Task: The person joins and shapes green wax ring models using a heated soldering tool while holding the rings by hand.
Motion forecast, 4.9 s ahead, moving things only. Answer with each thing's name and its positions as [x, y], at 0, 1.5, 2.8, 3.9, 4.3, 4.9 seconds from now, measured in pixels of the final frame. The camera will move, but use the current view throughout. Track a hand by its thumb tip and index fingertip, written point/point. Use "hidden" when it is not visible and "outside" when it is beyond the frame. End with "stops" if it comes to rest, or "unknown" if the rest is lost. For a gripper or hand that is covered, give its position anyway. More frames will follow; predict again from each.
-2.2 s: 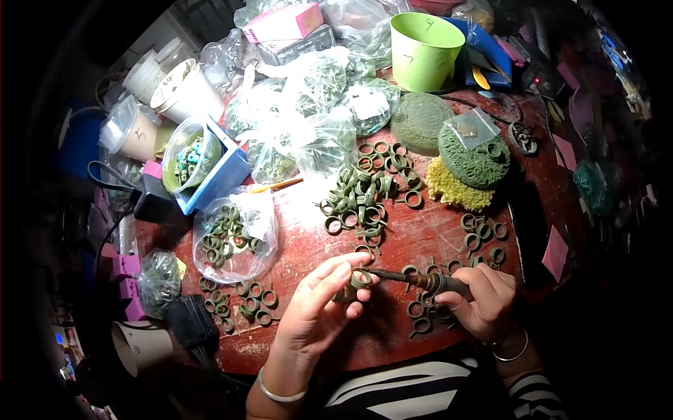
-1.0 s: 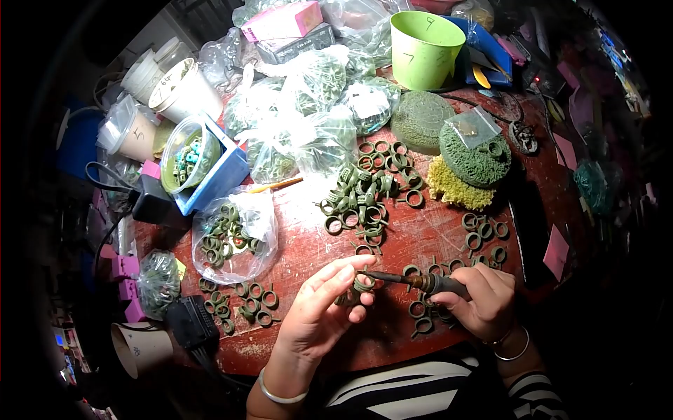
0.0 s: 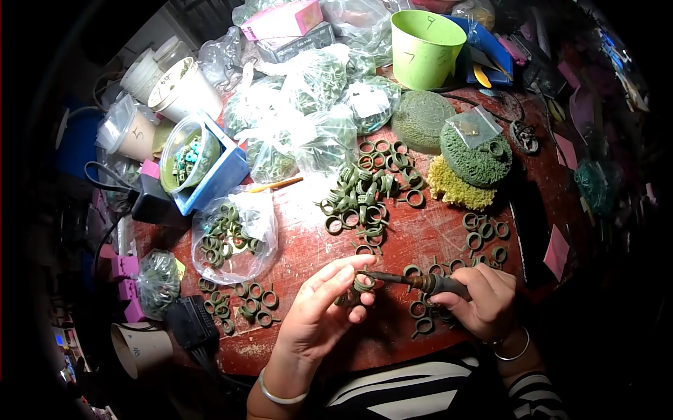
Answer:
soldering iron with dark handle: hidden [426, 282] [514, 201] [512, 202] [512, 202] [479, 264]

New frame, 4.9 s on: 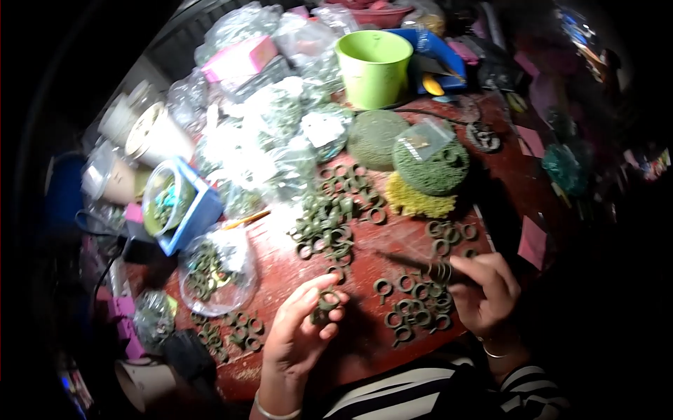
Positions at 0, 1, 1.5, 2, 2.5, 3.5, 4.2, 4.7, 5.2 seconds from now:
soldering iron with dark handle: [437, 270] [388, 296] stops
right hand: [446, 282]/[457, 255] [408, 309]/[413, 281] stops

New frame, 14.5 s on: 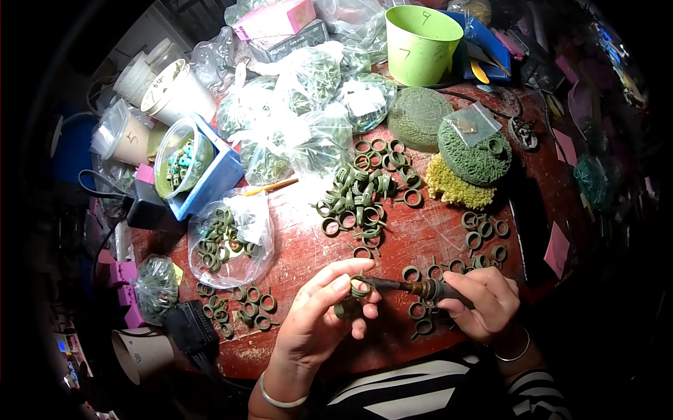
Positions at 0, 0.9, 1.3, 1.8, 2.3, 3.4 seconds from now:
soldering iron with dark handle: [420, 288] [420, 288] [420, 288] [420, 288] [420, 288] [439, 289]

